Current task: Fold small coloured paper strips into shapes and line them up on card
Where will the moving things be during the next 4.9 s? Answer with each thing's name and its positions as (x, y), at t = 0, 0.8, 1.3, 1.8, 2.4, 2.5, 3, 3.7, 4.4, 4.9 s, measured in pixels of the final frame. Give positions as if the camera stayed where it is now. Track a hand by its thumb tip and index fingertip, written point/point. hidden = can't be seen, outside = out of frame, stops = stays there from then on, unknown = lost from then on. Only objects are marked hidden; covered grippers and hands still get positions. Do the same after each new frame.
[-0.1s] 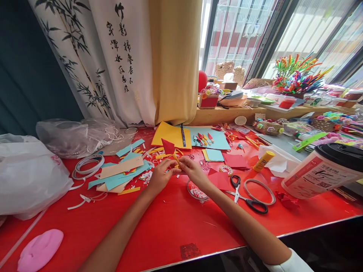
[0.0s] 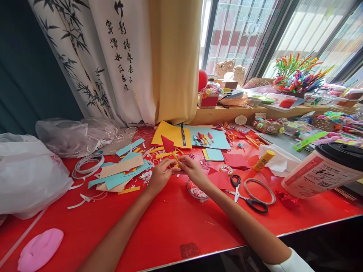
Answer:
paper dart with red tip and yellow ring handle: (172, 152) (172, 155) (177, 163) (175, 153) (171, 151) (172, 151) (172, 157) (170, 152) (173, 156) (174, 151)
left hand: (176, 166)/(180, 164) (175, 166)/(179, 161) (177, 169)/(175, 171) (175, 162)/(179, 160) (173, 159)/(174, 159) (174, 160)/(175, 159) (169, 157)/(173, 158) (169, 157)/(170, 166) (174, 159)/(172, 172) (178, 163)/(176, 167)
right hand: (178, 162)/(178, 163) (178, 164)/(179, 165) (180, 166)/(183, 168) (178, 165)/(177, 167) (179, 160)/(175, 161) (178, 162)/(175, 163) (181, 159)/(179, 161) (175, 165)/(176, 170) (176, 166)/(178, 173) (178, 166)/(174, 169)

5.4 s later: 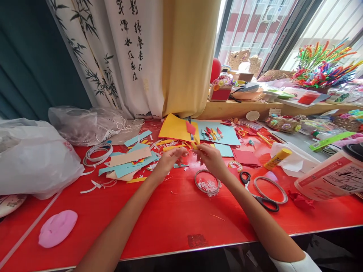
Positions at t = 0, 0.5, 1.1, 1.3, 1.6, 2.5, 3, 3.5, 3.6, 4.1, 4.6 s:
paper dart with red tip and yellow ring handle: (193, 136) (190, 142) (183, 140) (183, 143) (189, 132) (194, 146) (197, 144) (189, 142) (185, 144) (187, 179) (189, 179)
thin roll of double-sided tape: (207, 181) (199, 164) (189, 152) (187, 153) (189, 148) (192, 164) (192, 169) (192, 172) (189, 173) stops
left hand: (186, 153)/(191, 157) (191, 162)/(192, 164) (185, 151)/(185, 145) (187, 154)/(188, 155) (186, 152)/(184, 153) (182, 154)/(185, 157) (183, 155)/(188, 159) (173, 143)/(179, 143) (180, 150)/(188, 149) (182, 150)/(183, 153) (186, 153)/(188, 149)
right hand: (195, 150)/(194, 154) (199, 149)/(199, 150) (193, 158)/(200, 154) (190, 157)/(197, 156) (191, 154)/(197, 150) (189, 157)/(198, 156) (191, 157)/(202, 155) (194, 153)/(201, 151) (191, 158)/(195, 154) (191, 160)/(186, 160) (196, 155)/(194, 153)

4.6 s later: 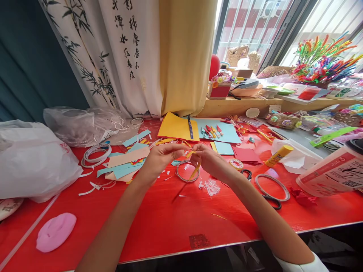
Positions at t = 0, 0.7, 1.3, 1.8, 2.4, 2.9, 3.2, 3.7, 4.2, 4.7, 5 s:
paper dart with red tip and yellow ring handle: (189, 178) (192, 157) (192, 158) (191, 159) (191, 159) (190, 159) (191, 158) (192, 158) (190, 158) (189, 159) (190, 156)
left hand: (185, 151)/(188, 148) (188, 153)/(188, 151) (190, 155)/(190, 154) (187, 155)/(184, 155) (189, 156)/(185, 156) (190, 154)/(190, 155) (192, 156)/(193, 156) (191, 154)/(189, 158) (189, 152)/(186, 160) (187, 152)/(187, 161) (183, 149)/(185, 148)
right hand: (196, 153)/(194, 152) (197, 156)/(199, 156) (197, 156)/(197, 157) (196, 157)/(198, 158) (195, 157)/(197, 159) (195, 157)/(198, 160) (196, 157)/(199, 160) (197, 156)/(201, 159) (192, 159)/(189, 161) (192, 159)/(188, 165) (194, 155)/(187, 159)

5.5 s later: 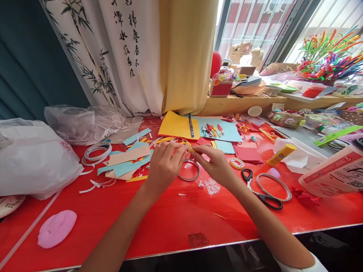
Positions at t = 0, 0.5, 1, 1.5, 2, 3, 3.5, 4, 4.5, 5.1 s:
paper dart with red tip and yellow ring handle: (194, 149) (198, 147) (194, 149) (194, 140) (197, 137) (199, 145) (198, 138) (193, 140) (186, 146) (184, 146)
left hand: (185, 155)/(187, 147) (186, 156)/(187, 152) (185, 153)/(188, 152) (170, 143)/(169, 149) (184, 157)/(186, 151) (182, 148)/(178, 141) (187, 157)/(185, 148) (190, 164)/(190, 155) (195, 169)/(194, 160) (188, 156)/(190, 157)
right hand: (194, 154)/(189, 154) (192, 155)/(187, 156) (192, 155)/(187, 156) (196, 149)/(191, 151) (197, 149)/(194, 150) (196, 146)/(192, 150) (199, 145)/(193, 145) (197, 146)/(193, 149) (192, 151)/(187, 151) (191, 152)/(185, 154)

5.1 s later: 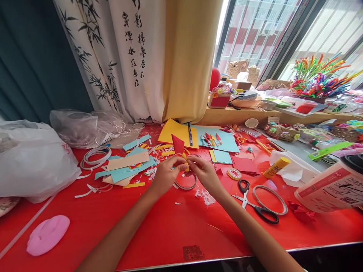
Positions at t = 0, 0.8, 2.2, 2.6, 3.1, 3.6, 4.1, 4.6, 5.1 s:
paper dart with red tip and yellow ring handle: (183, 154) (186, 157) (186, 152) (182, 153) (180, 153) (177, 152) (175, 154) (174, 157) (228, 128)
left hand: (186, 165)/(188, 166) (185, 162)/(185, 161) (182, 164)/(184, 166) (186, 168)/(185, 168) (185, 163)/(179, 168) (184, 162)/(183, 164) (176, 153)/(176, 153) (172, 151)/(173, 156) (172, 157)/(175, 162)
right hand: (189, 161)/(183, 162) (188, 165)/(189, 168) (185, 165)/(184, 164) (186, 165)/(185, 163) (184, 166)/(184, 165) (186, 161)/(184, 163) (186, 167)/(186, 170) (182, 171)/(181, 170) (231, 134)/(231, 136)

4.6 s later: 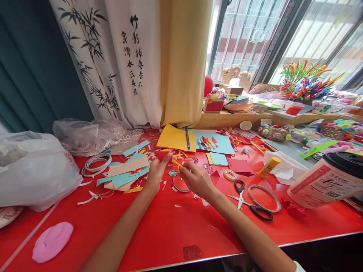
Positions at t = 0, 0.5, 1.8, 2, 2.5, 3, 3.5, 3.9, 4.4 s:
paper dart with red tip and yellow ring handle: (172, 161) (222, 131) (222, 142) stops
paper dart with red tip and thin red handle: hidden hidden hidden hidden (246, 136) (249, 126) (210, 123) (177, 146) (191, 147)
left hand: (170, 155)/(172, 160) (170, 161)/(173, 165) (174, 163)/(176, 169) (176, 159)/(179, 160) (206, 153)/(205, 147) (203, 150)/(203, 147) (202, 132)/(203, 133) (182, 141)/(181, 146) (184, 164)/(181, 159)
right hand: (180, 174)/(180, 173) (225, 137)/(226, 138) (239, 143)/(238, 140) (238, 142)/(235, 139) (253, 136)/(248, 133) (267, 127)/(263, 123) (218, 132)/(219, 128) (188, 155)/(183, 156) (188, 157)/(185, 159)

